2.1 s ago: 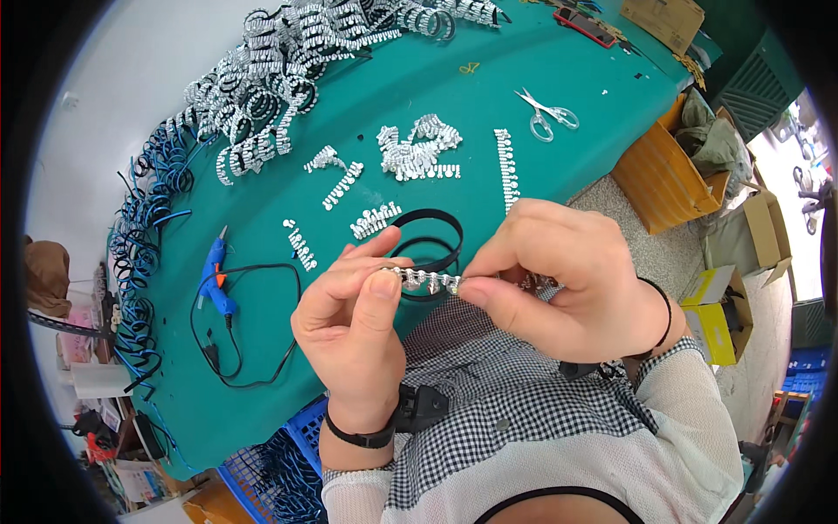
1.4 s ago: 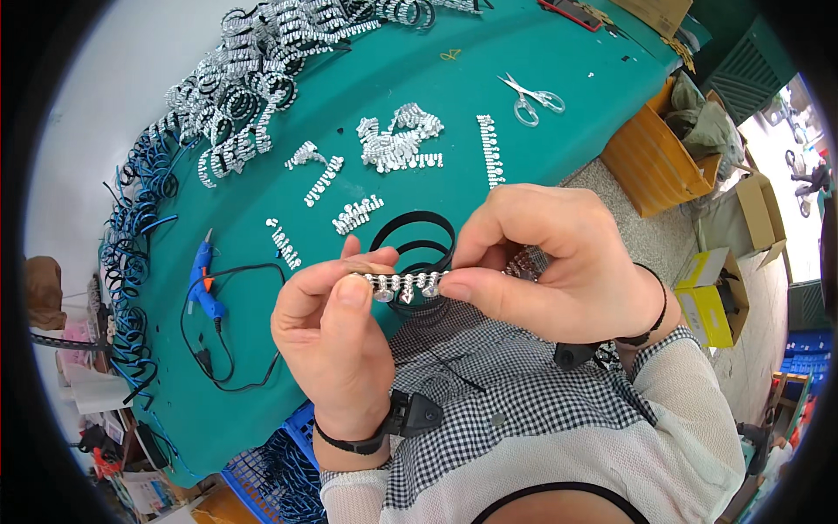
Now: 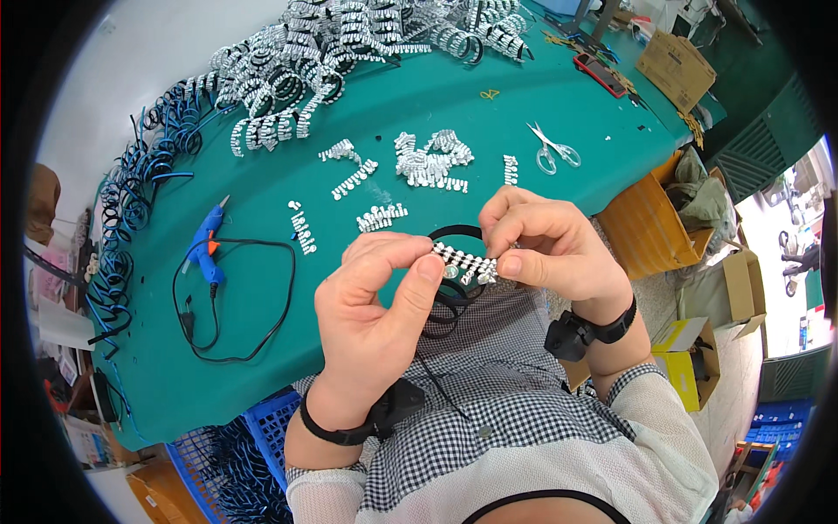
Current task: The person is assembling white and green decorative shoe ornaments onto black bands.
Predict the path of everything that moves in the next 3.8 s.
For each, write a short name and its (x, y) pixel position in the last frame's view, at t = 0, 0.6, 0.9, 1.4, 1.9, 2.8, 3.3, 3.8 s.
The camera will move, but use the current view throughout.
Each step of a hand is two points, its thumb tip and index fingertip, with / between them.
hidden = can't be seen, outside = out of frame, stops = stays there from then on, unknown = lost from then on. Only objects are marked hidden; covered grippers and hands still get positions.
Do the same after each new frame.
silver-white rhinestone trim strip: (467, 263) (460, 267) (438, 256) (443, 255) (434, 259) (430, 259) (425, 257) (432, 258)
black spiral band: (452, 284) (425, 240) (431, 238) (435, 234) (425, 235) (436, 283) (420, 283) (428, 280)
left hand: (433, 267)/(429, 250) (436, 272)/(426, 261) (432, 272)/(426, 269) (439, 272)/(431, 262) (442, 272)/(433, 253) (424, 269)/(419, 248) (392, 254)/(401, 235) (413, 261)/(405, 244)
right hand: (503, 272)/(494, 265) (467, 276)/(456, 253) (456, 265)/(449, 251) (459, 264)/(459, 251) (438, 244)/(451, 247) (448, 269)/(444, 259) stops

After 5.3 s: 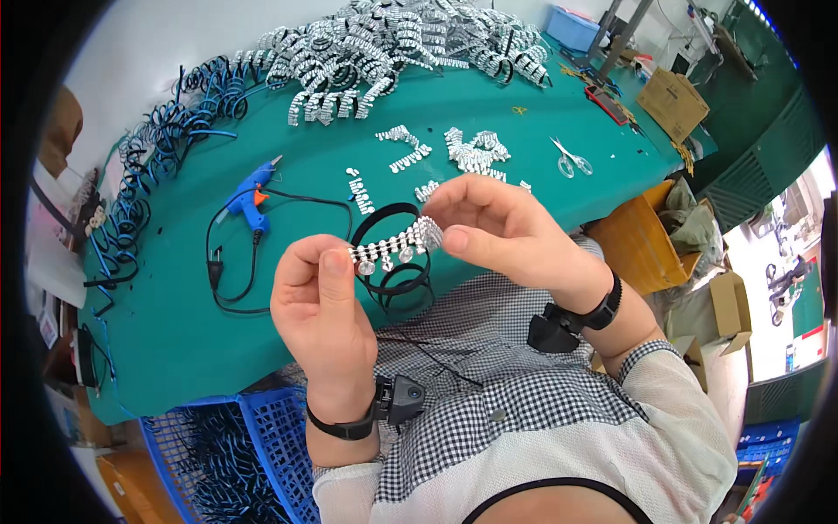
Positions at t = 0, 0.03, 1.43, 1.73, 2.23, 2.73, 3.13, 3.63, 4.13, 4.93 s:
silver-white rhinestone trim strip: (399, 244) (403, 242) (485, 202) (505, 209) (485, 186) (486, 185) (469, 192) (490, 188) (424, 186) (470, 211)
black spiral band: (395, 271) (399, 269) (463, 182) (464, 173) (464, 170) (467, 178) (472, 206) (468, 177) (412, 183) (455, 247)
left hand: (330, 255)/(341, 243) (332, 253)/(343, 243) (439, 196)/(443, 202) (441, 196)/(448, 200) (453, 192)/(457, 188) (447, 189)/(452, 188) (447, 185)/(453, 186) (463, 197)/(460, 192) (355, 150)/(354, 157) (365, 155)/(371, 169)
right hand: (447, 236)/(428, 211) (445, 235)/(430, 212) (475, 213)/(481, 191) (474, 210)/(476, 192) (482, 199)/(485, 182) (478, 193)/(486, 177) (482, 191)/(479, 184) (480, 197)/(476, 185) (470, 224)/(458, 193) (540, 230)/(536, 238)

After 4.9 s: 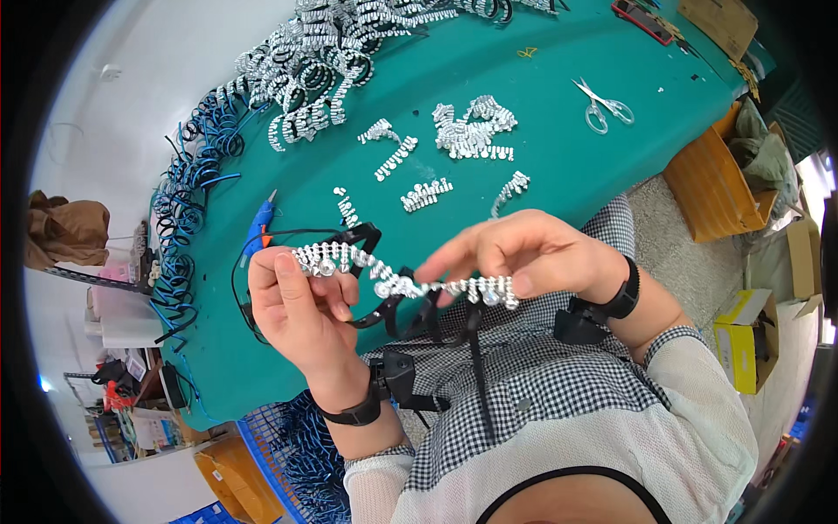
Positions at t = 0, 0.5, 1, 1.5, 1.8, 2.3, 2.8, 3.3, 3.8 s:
silver-white rhinestone trim strip: (397, 283) (405, 242) (419, 263) (405, 265) (398, 281) (434, 265) (432, 279) (429, 283) (430, 289)
black spiral band: (399, 312) (365, 311) (416, 287) (412, 286) (421, 298) (415, 294) (407, 260) (441, 300) (464, 295)
left hand: (274, 254)/(290, 259) (256, 268)/(276, 272) (360, 280)/(356, 277) (354, 281)/(350, 279) (333, 293)/(336, 282) (330, 287)/(337, 280) (343, 287)/(340, 282) (337, 303)/(337, 289) (332, 300)/(341, 292)
right hand: (505, 280)/(507, 285) (540, 209)/(520, 200) (474, 229)/(455, 203) (447, 266)/(433, 249) (445, 263)/(428, 269) (490, 274)/(480, 273) (497, 281)/(495, 269) (484, 259)/(479, 247) (473, 262)/(462, 244)

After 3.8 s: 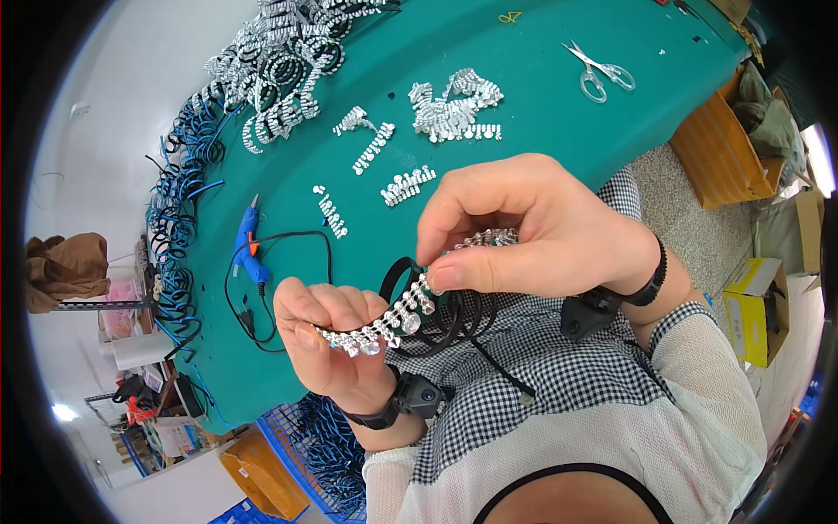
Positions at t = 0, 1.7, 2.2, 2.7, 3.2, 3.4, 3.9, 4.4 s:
silver-white rhinestone trim strip: (399, 314) (480, 262) (482, 266) (422, 232) (392, 165) (382, 115) (437, 73) (396, 251)
black spiral band: (439, 318) (483, 287) (461, 308) (477, 272) (456, 236) (440, 208) (398, 98) (407, 329)
left hand: (298, 336)/(312, 319) (325, 281)/(343, 238) (394, 257)/(428, 264) (425, 241)/(406, 196) (363, 187)/(360, 169) (341, 129)/(339, 116) (332, 73)/(337, 80) (319, 327)/(312, 288)
right hand: (445, 282)/(431, 262) (531, 227)/(512, 227) (539, 217)/(518, 229) (443, 212)/(443, 209) (424, 191)/(388, 150) (406, 129)/(376, 89) (381, 56)/(378, 49) (531, 200)/(470, 153)

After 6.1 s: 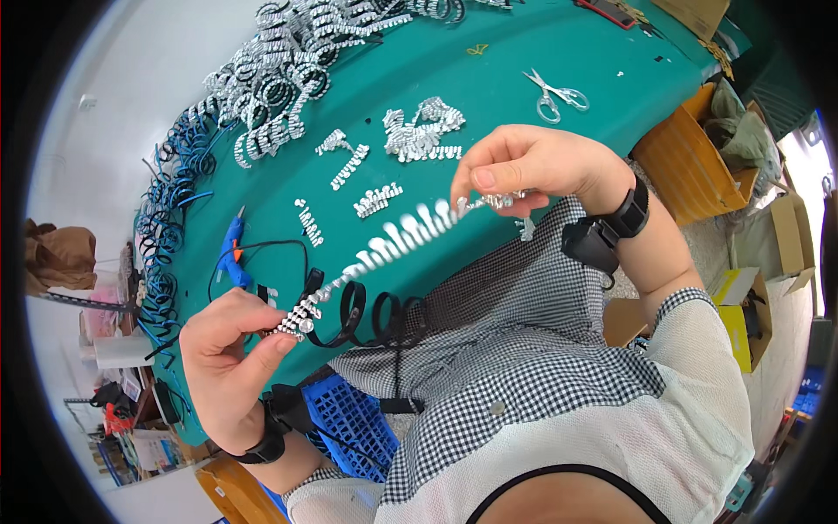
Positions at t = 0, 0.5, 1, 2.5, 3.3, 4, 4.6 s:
silver-white rhinestone trim strip: (390, 244) (317, 324) (333, 306) (392, 339) (394, 350) (376, 325) (399, 297)
black spiral band: (367, 317) (297, 348) (367, 344) (410, 373) (431, 362) (399, 334) (412, 329)
left hand: (293, 340)/(280, 318) (231, 366)/(211, 341) (294, 373)/(275, 335) (357, 384)/(350, 347) (364, 388)/(354, 354) (327, 343)/(329, 281) (366, 325)/(363, 300)
right hand: (477, 186)/(479, 210) (476, 195)/(469, 199) (389, 288)/(374, 277) (452, 302)/(448, 285) (437, 320)/(433, 311) (411, 310)/(409, 302) (450, 284)/(450, 269)

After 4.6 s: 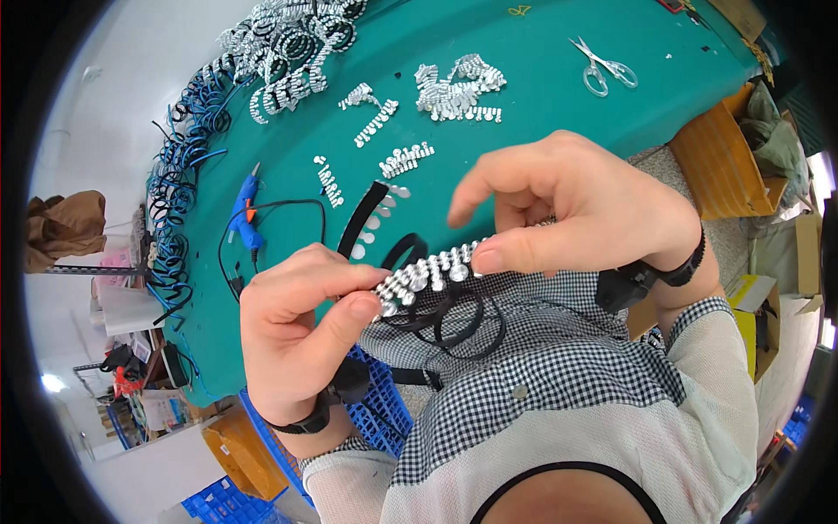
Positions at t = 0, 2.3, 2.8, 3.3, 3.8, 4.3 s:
silver-white rhinestone trim strip: (426, 274) (420, 260) (420, 292) (412, 302) (379, 219) (395, 226)
black spiral band: (439, 312) (447, 286) (440, 303) (452, 307) (406, 265) (430, 255)
left hand: (385, 304)/(383, 275) (388, 304)/(379, 259) (391, 331)/(381, 293) (387, 343)/(372, 308) (312, 231)/(326, 206) (395, 247)/(388, 210)
right hand: (486, 264)/(484, 245) (476, 246)/(471, 220) (480, 256)/(484, 243) (454, 256)/(453, 241) (418, 211)/(420, 215) (430, 232)/(425, 207)

